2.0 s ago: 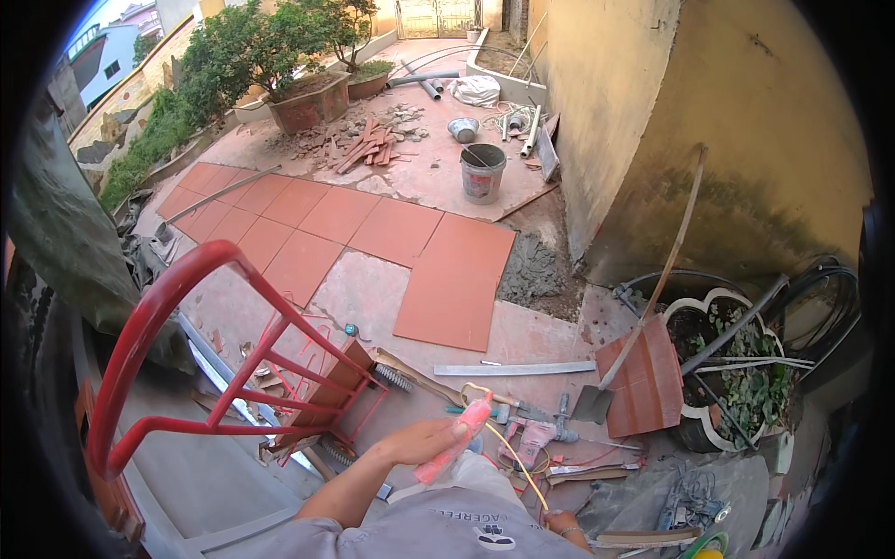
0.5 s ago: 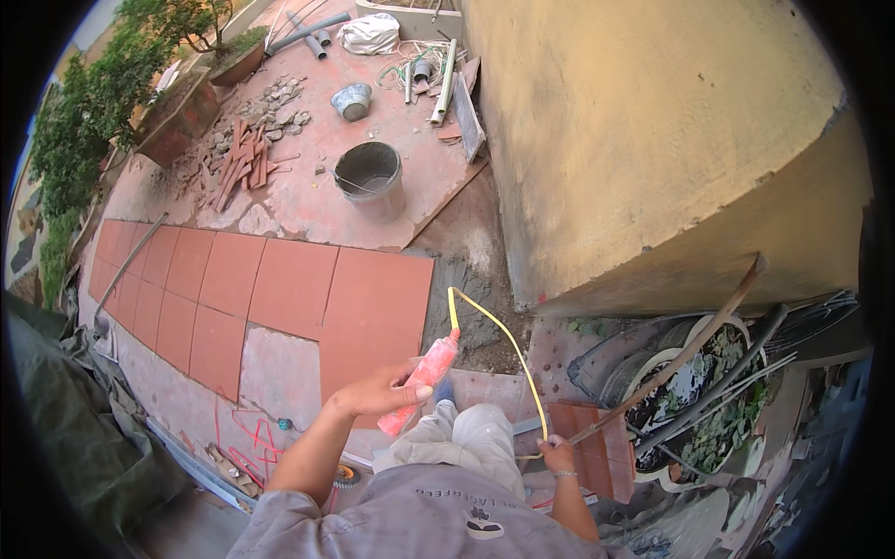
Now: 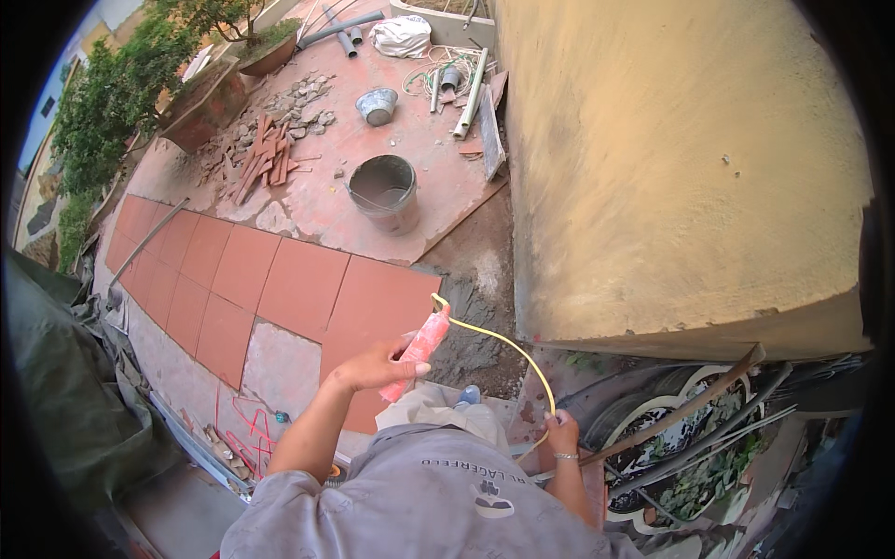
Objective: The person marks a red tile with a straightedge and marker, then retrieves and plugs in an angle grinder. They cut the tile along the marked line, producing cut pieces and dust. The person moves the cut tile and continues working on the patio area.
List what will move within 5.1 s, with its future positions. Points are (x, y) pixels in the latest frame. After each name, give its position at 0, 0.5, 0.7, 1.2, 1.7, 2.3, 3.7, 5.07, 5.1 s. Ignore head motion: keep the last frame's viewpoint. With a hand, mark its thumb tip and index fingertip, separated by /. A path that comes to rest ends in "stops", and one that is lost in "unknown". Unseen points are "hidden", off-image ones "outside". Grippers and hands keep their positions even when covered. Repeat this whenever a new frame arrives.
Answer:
pink power strip with yellow cord: (417, 354) (422, 265) (428, 207) (431, 174) (413, 152) stops
left hand: (426, 369)/(425, 343) (428, 246)/(429, 233) (430, 176)/(433, 181) (431, 145)/(428, 150) (399, 149)/(397, 147) (444, 135)/(444, 136) (606, 341)/(600, 308) (577, 507)/(574, 494) (577, 516)/(574, 503)
right hand: (546, 416)/(547, 422) (534, 353)/(536, 358) (527, 316)/(529, 320) (532, 278)/(535, 286) (501, 258)/(509, 263) (467, 279)/(472, 291) (393, 507)/(391, 507) outside outside

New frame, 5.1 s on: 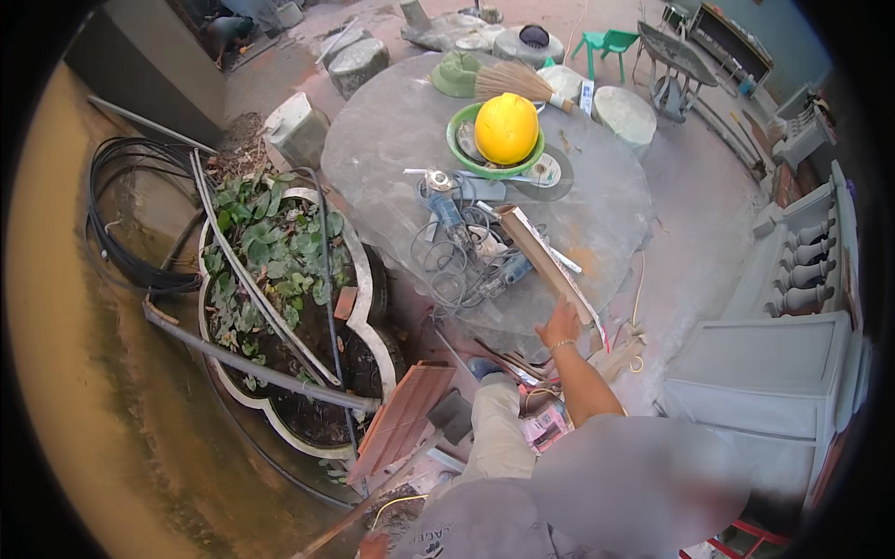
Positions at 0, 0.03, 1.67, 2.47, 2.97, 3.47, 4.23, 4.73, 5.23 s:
blue angle grinder: (506, 273) (506, 273) (518, 224) outside hidden hidden hidden hidden hidden
left hand: (379, 528)/(377, 527) (384, 525)/(382, 524) (436, 384)/(421, 348) outside/(116, 510) unknown
right hand: (537, 334)/(564, 301) (539, 322)/(566, 289) (515, 282)/(513, 255) (439, 477)/(425, 468) (436, 425)/(427, 416) (349, 531)/(362, 518) unknown

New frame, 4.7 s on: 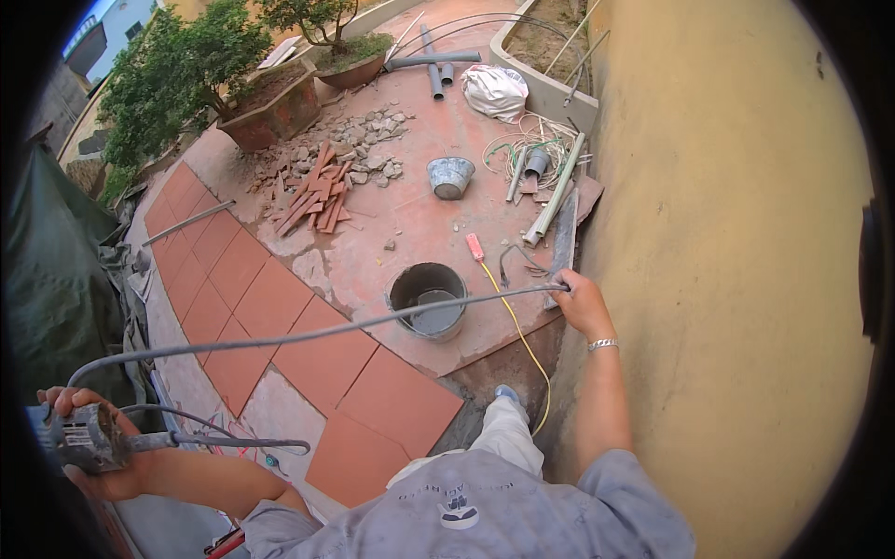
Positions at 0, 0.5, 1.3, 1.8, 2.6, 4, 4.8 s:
blue angle grinder: (77, 437) (217, 121) (322, 43) (394, 79) (441, 163) (444, 183) (441, 180)
right hand: (549, 287)/(556, 285) (589, 179)/(593, 177) (475, 75)/(479, 81) (401, 87)/(403, 89) (461, 262)/(475, 260) (433, 233)/(426, 236) (479, 254)/(482, 259)

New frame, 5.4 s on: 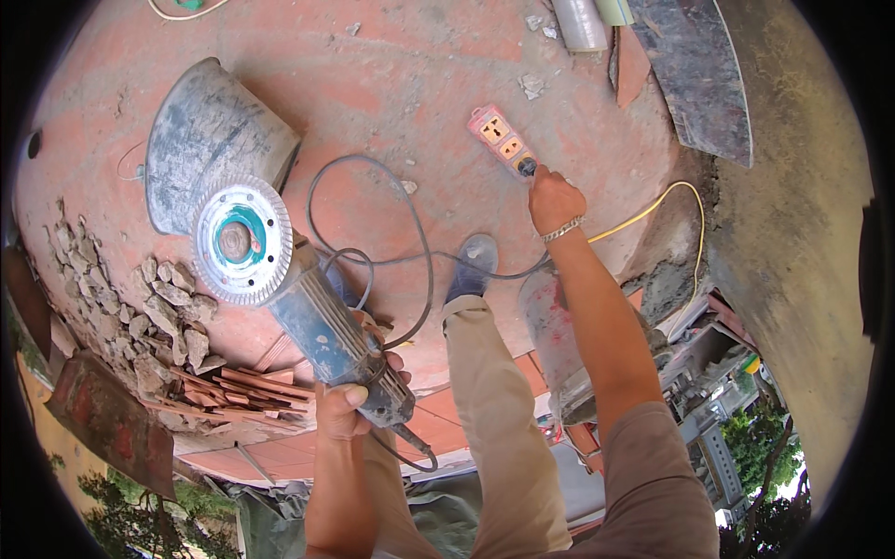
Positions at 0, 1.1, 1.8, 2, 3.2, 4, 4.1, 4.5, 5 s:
blue angle grinder: (309, 310) (200, 343) (211, 253) (219, 255) (223, 248) stops
left hand: (358, 392)/(354, 312) (242, 370)/(246, 321) (234, 268)/(245, 249) (247, 264)/(257, 257) (249, 476)/(253, 461) outside outside (611, 534)/(610, 522) (645, 475)/(644, 466)
right hand: (537, 178)/(541, 178) (539, 171)/(550, 161) (309, 156)/(282, 93) (186, 175)/(144, 134) (509, 552)/(529, 505) (511, 516)/(504, 504) (518, 508)/(509, 498) (497, 512)/(487, 507) (499, 517)/(488, 515)

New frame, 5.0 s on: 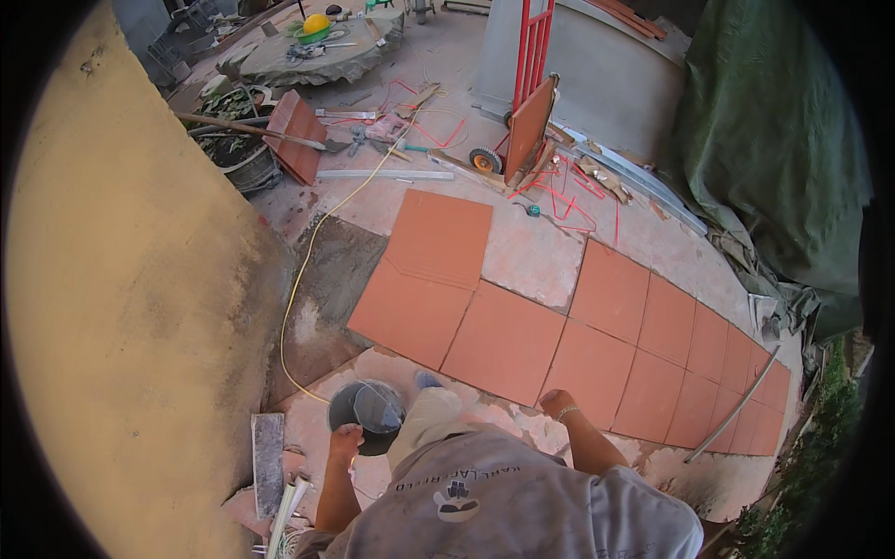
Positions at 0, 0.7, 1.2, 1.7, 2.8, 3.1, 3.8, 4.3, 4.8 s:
red square tile with a clipped corner: (441, 239) (441, 239) (441, 239) (441, 239) (446, 240) (448, 235) (524, 232) (571, 425) (559, 509)
left hand: (361, 429)/(361, 429) (372, 325)/(371, 327) (503, 253)/(496, 267) (509, 221)/(505, 233) (464, 277)/(465, 295) (458, 262)/(459, 277) (561, 265)/(566, 268) (718, 376)/(683, 407) (594, 523)/(592, 523)
right hand: (538, 400)/(542, 407) (551, 309)/(550, 315) (604, 206)/(603, 212) (592, 152)/(592, 157) (477, 204)/(485, 205) (470, 184)/(476, 189) (494, 214)/(498, 218) (514, 331)/(515, 333) (530, 489)/(530, 485)

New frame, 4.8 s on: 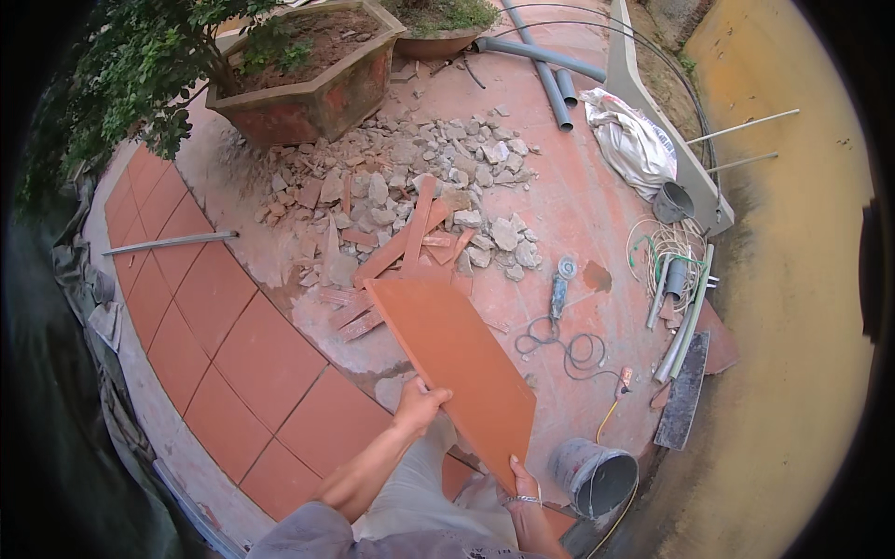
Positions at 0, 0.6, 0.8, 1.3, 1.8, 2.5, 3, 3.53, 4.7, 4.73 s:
blue angle grinder: (561, 289) (561, 289) (561, 289) (561, 289) (561, 289) (561, 289) (561, 289) (561, 289) (521, 196) (516, 194)
red square tile with a clipped corner: (461, 370) (442, 216) (427, 223) (430, 233) (430, 233) (435, 227) (427, 229) (423, 231) (445, 224) (445, 224)
left hand: (448, 390)/(448, 383) (428, 211)/(425, 205) (398, 215)/(397, 213) (400, 268)/(396, 270) (522, 403)/(522, 412) (399, 275)/(391, 280) (375, 268)/(371, 272) (376, 267)/(362, 270) (505, 245)/(507, 227) (507, 242)/(508, 223)
right hand: (514, 457)/(507, 454) (479, 279)/(471, 291) (445, 282)/(443, 292) (521, 285)/(518, 290) (504, 299)/(505, 302) (511, 252)/(515, 247) (497, 272)/(500, 268) (544, 300)/(564, 292) (523, 215)/(516, 211) (518, 211)/(510, 208)

